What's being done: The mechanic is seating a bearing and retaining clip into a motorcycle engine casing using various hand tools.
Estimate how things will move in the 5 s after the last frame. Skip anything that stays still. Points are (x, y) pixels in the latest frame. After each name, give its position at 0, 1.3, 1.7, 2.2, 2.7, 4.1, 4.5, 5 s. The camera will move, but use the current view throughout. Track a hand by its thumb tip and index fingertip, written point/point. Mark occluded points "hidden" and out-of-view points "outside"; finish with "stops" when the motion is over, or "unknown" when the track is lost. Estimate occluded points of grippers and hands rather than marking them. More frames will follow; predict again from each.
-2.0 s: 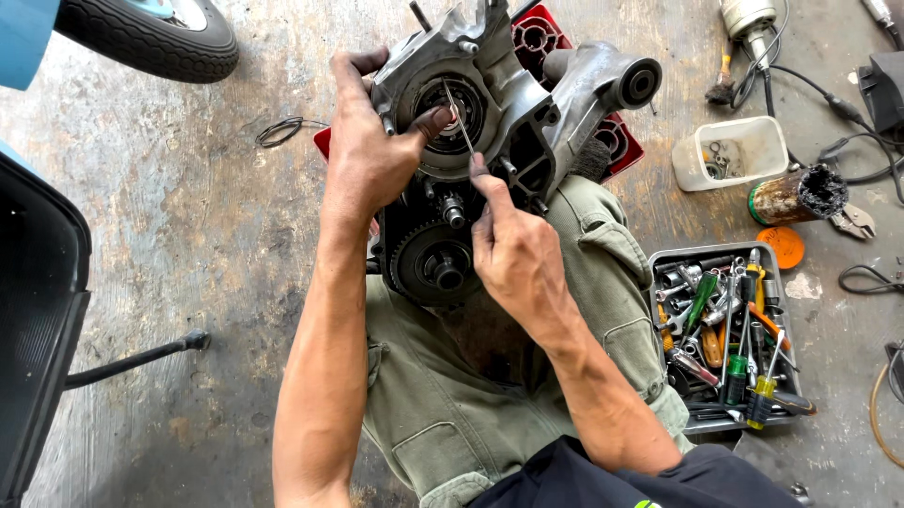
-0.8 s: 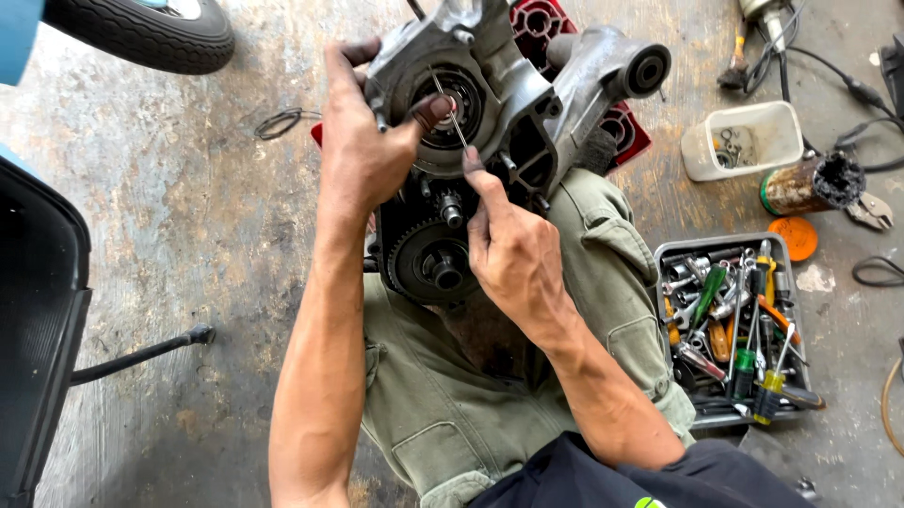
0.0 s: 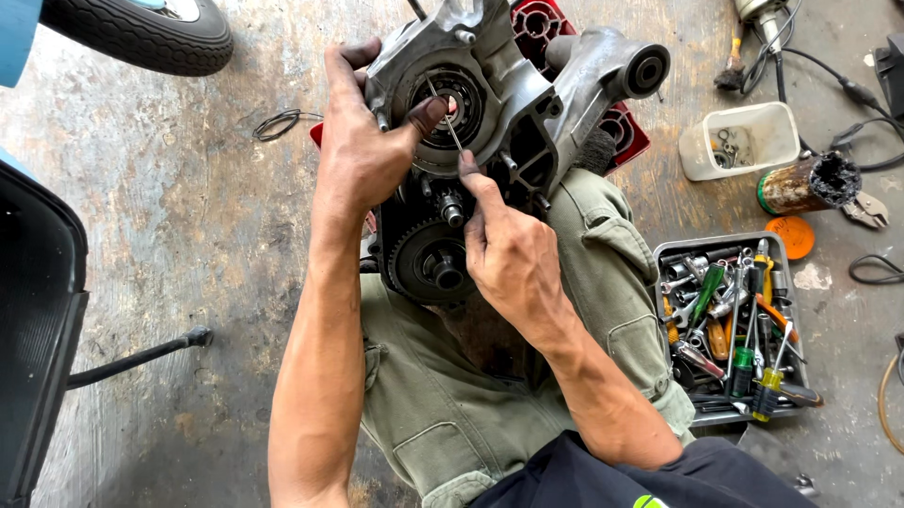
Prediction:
left hand: (443, 102)/(378, 55) (451, 98)/(374, 55) (450, 97)/(375, 52) (447, 126)/(397, 17) (383, 83)/(380, 72) (448, 113)/(394, 53) (436, 107)/(398, 44) (464, 109)/(400, 47)
right hand: (482, 214)/(463, 163) (472, 229)/(460, 161) (467, 235)/(459, 160) stops

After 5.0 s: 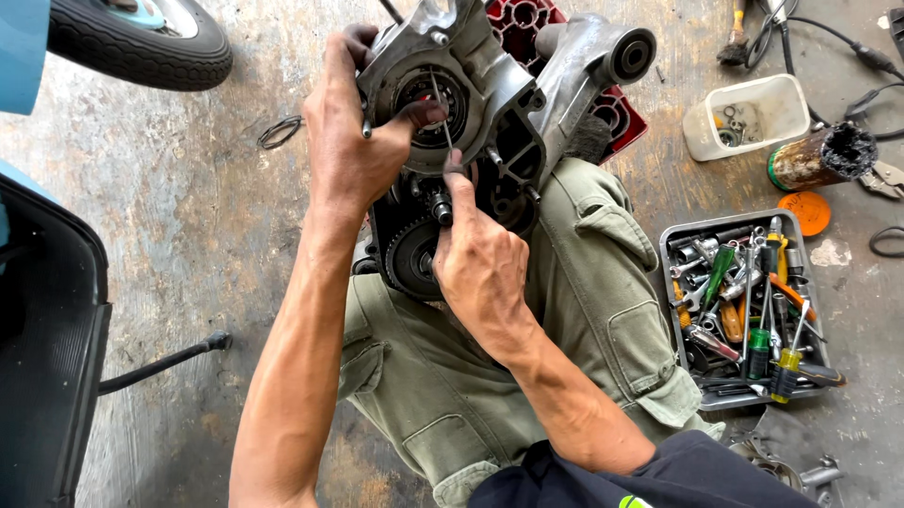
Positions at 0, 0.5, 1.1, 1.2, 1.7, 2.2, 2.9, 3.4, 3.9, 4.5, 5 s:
left hand: (448, 105)/(380, 49) (436, 114)/(377, 60) (449, 107)/(379, 43) (444, 110)/(379, 52) (439, 112)/(380, 44) (435, 116)/(375, 68) (434, 117)/(373, 67) (438, 114)/(375, 60) (447, 103)/(378, 41) (446, 101)/(379, 42) (445, 114)/(381, 59)
right hand: (457, 232)/(455, 157) (464, 230)/(447, 155) (465, 229)/(453, 152) (462, 230)/(450, 155) (465, 232)/(447, 153) (462, 220)/(442, 154) (464, 211)/(442, 161) (463, 223)/(448, 156) stops

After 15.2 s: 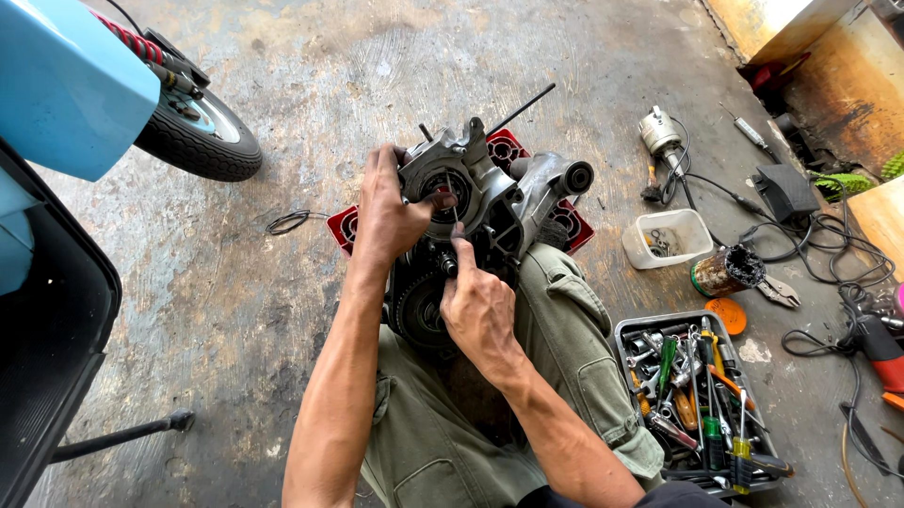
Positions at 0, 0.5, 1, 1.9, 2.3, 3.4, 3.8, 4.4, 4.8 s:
right hand: (459, 281)/(451, 237) (456, 284)/(452, 236) (457, 285)/(451, 236) (458, 284)/(450, 236) (460, 282)/(455, 233) (464, 275)/(453, 244) (462, 277)/(455, 243) (468, 271)/(454, 241) (469, 264)/(454, 241)

